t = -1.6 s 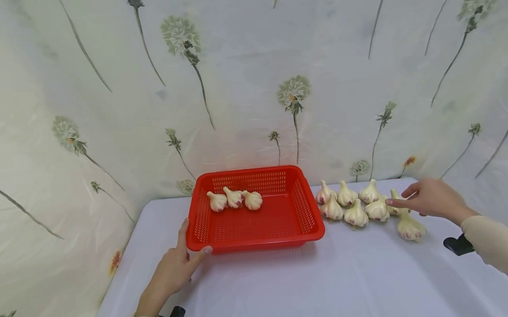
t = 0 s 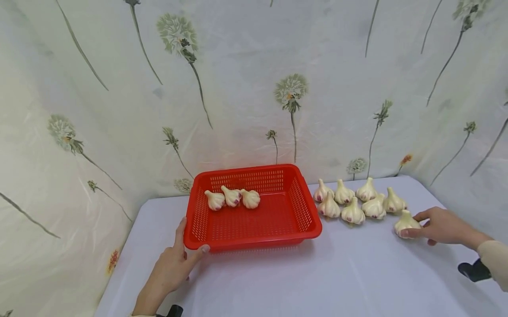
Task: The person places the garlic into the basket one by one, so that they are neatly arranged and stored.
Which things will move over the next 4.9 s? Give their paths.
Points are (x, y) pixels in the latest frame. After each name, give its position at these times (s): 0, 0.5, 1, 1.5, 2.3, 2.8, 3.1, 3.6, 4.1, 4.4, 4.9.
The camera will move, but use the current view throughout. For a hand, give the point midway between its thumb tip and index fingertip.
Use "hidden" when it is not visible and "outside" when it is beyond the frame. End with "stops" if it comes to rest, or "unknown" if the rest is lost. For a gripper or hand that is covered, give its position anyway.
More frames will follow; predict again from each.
white garlic bulb: (407, 225) (406, 216) (387, 202) (356, 184) (308, 175) (290, 177) (281, 178) (272, 182) (266, 186) stops
right hand: (413, 225) (415, 215) (392, 203) (362, 185) (317, 176) (300, 177) (291, 182) (285, 187) (279, 190) stops

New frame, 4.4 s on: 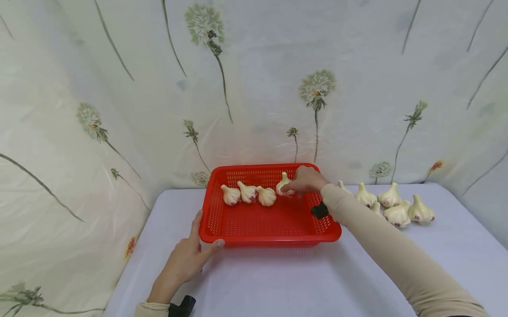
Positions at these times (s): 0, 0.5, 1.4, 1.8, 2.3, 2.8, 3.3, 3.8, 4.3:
right hand: (297, 192) (297, 193) (297, 192) (296, 192) (296, 193) (296, 193) (306, 181) (350, 172) (421, 187)

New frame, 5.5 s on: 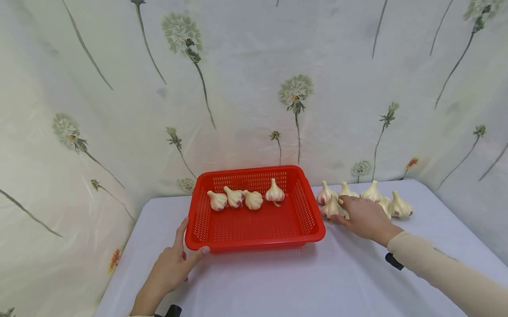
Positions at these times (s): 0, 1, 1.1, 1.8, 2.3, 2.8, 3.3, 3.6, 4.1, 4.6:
white garlic bulb: (333, 209) (329, 209) (329, 209) (329, 208) (328, 203) (327, 191) (303, 182) (283, 180) (258, 179) (238, 185)
right hand: (343, 210) (338, 212) (337, 212) (335, 208) (337, 202) (338, 188) (318, 179) (298, 177) (274, 176) (252, 180)

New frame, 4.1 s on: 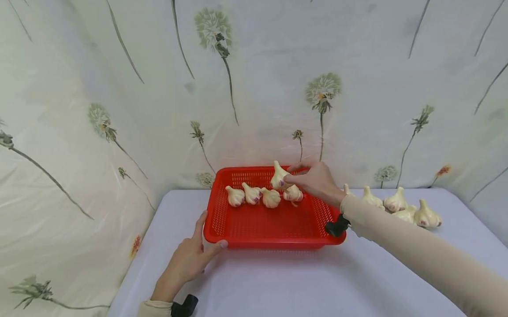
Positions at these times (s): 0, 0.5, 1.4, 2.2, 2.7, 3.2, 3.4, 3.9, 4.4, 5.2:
white garlic bulb: (280, 178) (259, 182) (237, 202) (234, 209) stops
right hand: (294, 175) (272, 178) (249, 198) (247, 205) (246, 205) (247, 207) (246, 205) (244, 200) stops

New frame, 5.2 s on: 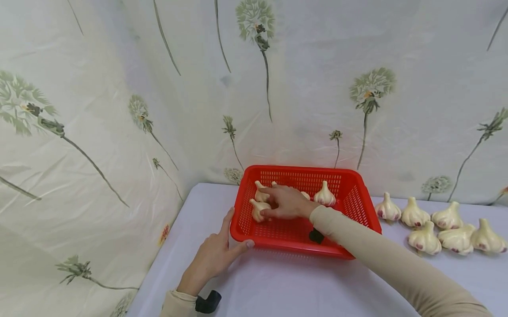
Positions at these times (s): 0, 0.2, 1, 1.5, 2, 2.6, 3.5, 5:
white garlic bulb: (425, 240) (425, 240) (425, 240) (425, 240) (425, 240) (427, 242) (424, 243) (420, 211)
right hand: (269, 199) (269, 198) (345, 182) (398, 193) (430, 218) (430, 236) (425, 240) (422, 208)

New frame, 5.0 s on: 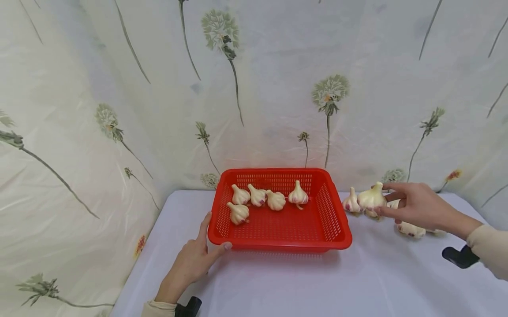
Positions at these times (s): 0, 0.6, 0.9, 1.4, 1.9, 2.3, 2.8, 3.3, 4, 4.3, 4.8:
white garlic bulb: (371, 198) (341, 190) (322, 188) (297, 185) (275, 198) (268, 206) (264, 211) stops
right hand: (381, 198) (351, 189) (333, 187) (307, 184) (284, 195) (277, 202) (272, 208) (271, 210) (270, 209) (271, 208) (296, 191)

